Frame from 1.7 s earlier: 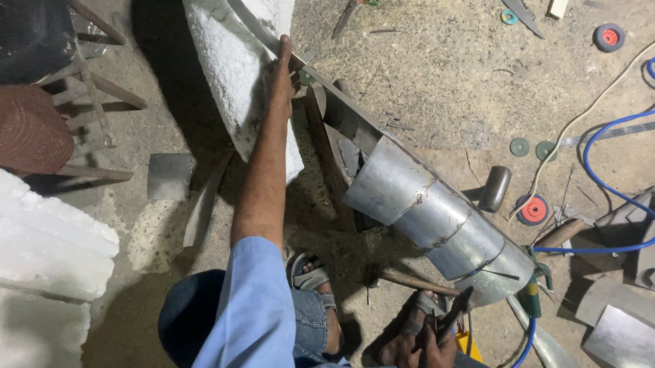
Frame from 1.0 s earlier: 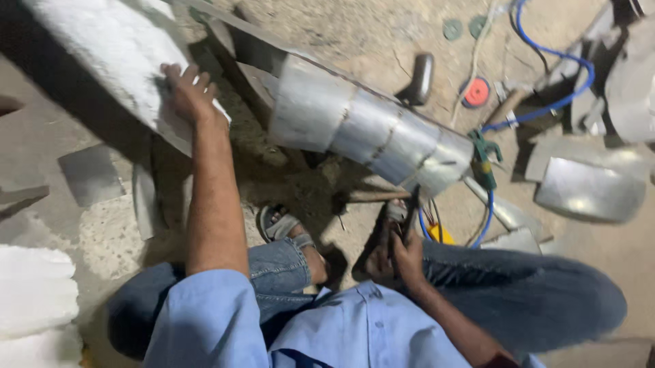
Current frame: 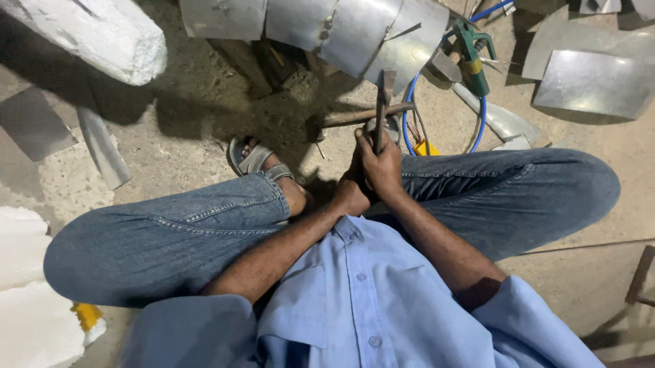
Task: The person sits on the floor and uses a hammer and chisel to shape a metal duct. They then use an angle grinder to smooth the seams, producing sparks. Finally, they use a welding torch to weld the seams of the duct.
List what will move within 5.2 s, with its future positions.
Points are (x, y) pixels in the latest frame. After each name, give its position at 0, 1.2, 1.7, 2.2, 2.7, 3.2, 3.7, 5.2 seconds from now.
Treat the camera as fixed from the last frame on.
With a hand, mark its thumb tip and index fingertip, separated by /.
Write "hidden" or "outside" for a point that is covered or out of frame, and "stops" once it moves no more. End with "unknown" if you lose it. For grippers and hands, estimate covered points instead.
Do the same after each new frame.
long metal pliers: (382, 110) (377, 111) (371, 121) (366, 124) (374, 107) (373, 94) (362, 100) (376, 98)
green and yellow welding electrode holder: (472, 57) (472, 57) (472, 57) (468, 56) (514, 61) (610, 71) (493, 50) (485, 9)
segmented curved metal duct: (322, 22) (322, 22) (322, 22) (322, 22) (322, 22) (322, 22) (322, 22) outside
left hand: (385, 183)/(372, 152) (391, 150)/(377, 149) (379, 153)/(360, 156) (371, 153)/(351, 152) (379, 142)/(359, 149) (377, 127)/(355, 142) (366, 133)/(344, 140) (377, 152)/(351, 147)
right hand: (358, 133)/(365, 138) (397, 143)/(404, 123) (494, 78)/(507, 63) (462, 85)/(475, 78) outside/(650, 77) (610, 81)/(583, 78) (442, 65)/(451, 63) (425, 42)/(435, 30)

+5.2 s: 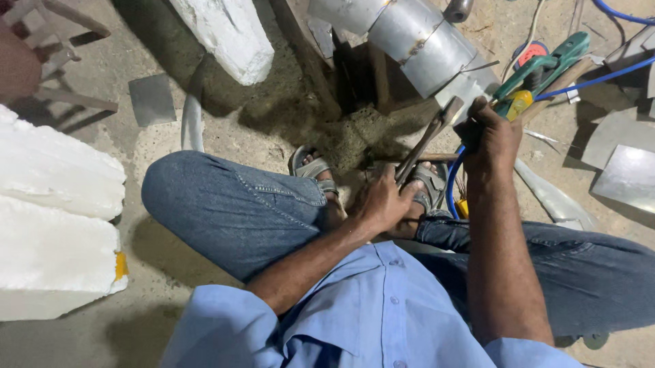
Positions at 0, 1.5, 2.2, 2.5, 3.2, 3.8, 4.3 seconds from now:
long metal pliers: (427, 140) (436, 143) (436, 144) (436, 149) (428, 149) (429, 144) (419, 136)
green and yellow welding electrode holder: (532, 84) (537, 95) (535, 92) (529, 93) (529, 98) (570, 94) (524, 86)
segmented curved metal duct: (409, 36) (416, 60) (442, 75) (436, 79) (429, 79) (412, 54) (407, 55)
left hand: (418, 185)/(395, 177) (423, 181)/(412, 161) (425, 182)/(408, 163) (431, 193)/(410, 183) (419, 183)/(396, 174) (418, 171)/(402, 157) (395, 159)/(389, 137)
right hand: (478, 102)/(488, 96) (489, 99)/(496, 106) (496, 105)/(497, 114) (493, 108)/(494, 115) (486, 111)/(491, 118) (515, 118)/(527, 113) (478, 111)/(490, 98)

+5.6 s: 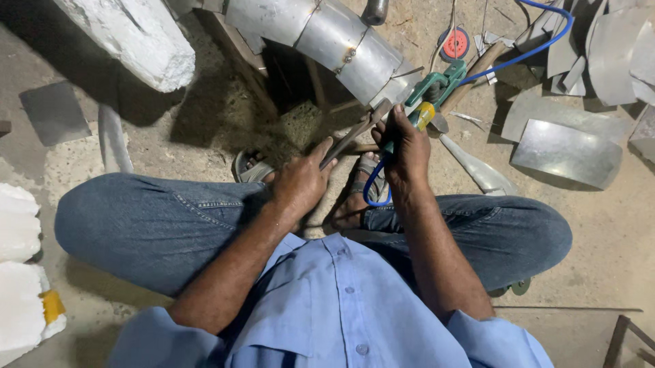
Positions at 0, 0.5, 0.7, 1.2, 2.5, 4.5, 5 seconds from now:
long metal pliers: (354, 133) (349, 134) (352, 128) (351, 123) (354, 112) (315, 127) (315, 116)
green and yellow welding electrode holder: (428, 99) (428, 104) (439, 102) (460, 133) (408, 127) hidden (327, 92)
segmented curved metal duct: (327, 39) (327, 48) (328, 47) (329, 49) (333, 35) (285, 47) (295, 25)
left hand: (337, 162)/(329, 138) (321, 163)/(325, 137) (317, 154)/(326, 126) (312, 144)/(323, 122) (303, 132)/(317, 117) (289, 156)/(287, 128) (284, 145)/(282, 130)
right hand: (400, 109)/(396, 109) (398, 111)/(395, 119) (405, 115)/(408, 114) (449, 117)/(444, 122) (409, 99)/(395, 103) unknown

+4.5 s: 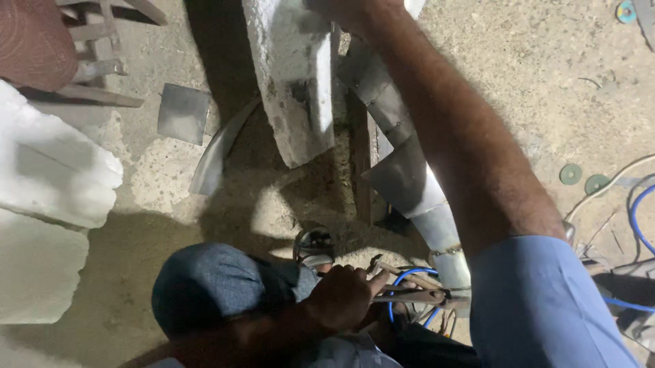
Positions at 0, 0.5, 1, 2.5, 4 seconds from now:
long metal pliers: (414, 296) (424, 296) (422, 277) stops
segmented curved metal duct: (425, 204) (447, 207) (455, 209) (448, 215) (428, 203)
long curved metal sheet: hidden hidden hidden (371, 3) outside
left hand: (375, 307)/(384, 274) (378, 300)/(382, 280) (386, 265)/(378, 264) (374, 275)/(379, 264) (386, 269)/(391, 261)

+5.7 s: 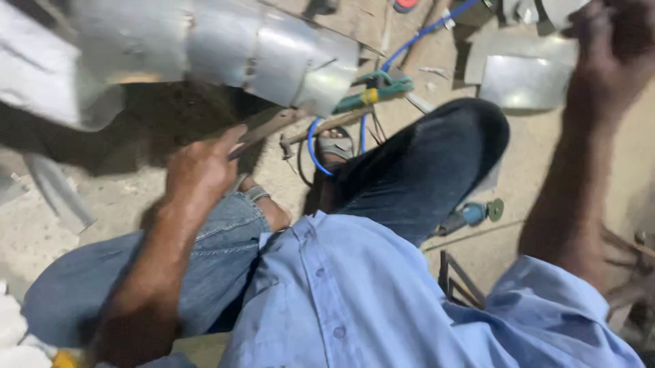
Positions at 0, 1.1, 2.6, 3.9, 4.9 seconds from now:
long metal pliers: (266, 129) (269, 132) (242, 144) (294, 123) (291, 127)
green and yellow welding electrode holder: (374, 94) (374, 94) (377, 94) (595, 55) (480, 156)
left hand: (234, 157)/(241, 127) (251, 170)/(247, 140) (250, 166)/(248, 162) (276, 152)/(270, 156) (273, 153)/(265, 149)

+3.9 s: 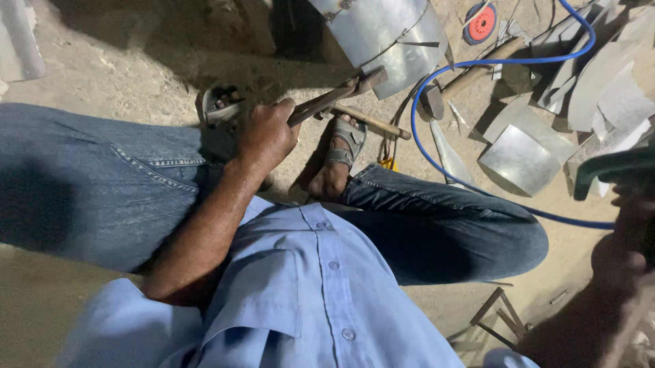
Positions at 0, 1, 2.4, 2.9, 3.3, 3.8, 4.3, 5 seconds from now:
long metal pliers: (335, 96) (329, 98) (331, 100) (330, 99) (322, 102) (335, 99) (345, 103) (359, 111)
green and yellow welding electrode holder: (619, 174) (516, 218) (506, 208) (504, 209) (500, 210) (500, 216) (505, 214) (519, 206)
left hand: (301, 116)/(292, 116) (298, 115)/(290, 107) (296, 117)/(292, 102) (299, 116)/(293, 101) (288, 117)/(288, 105) (298, 119)/(299, 101) (312, 118)/(306, 111) (321, 123)/(316, 113)
right hand: (625, 208)/(618, 203) (526, 253)/(520, 231) (522, 243)/(510, 216) (515, 242)/(508, 216) (519, 252)/(503, 220) (526, 258)/(504, 224) (529, 250)/(515, 225) (542, 236)/(549, 207)

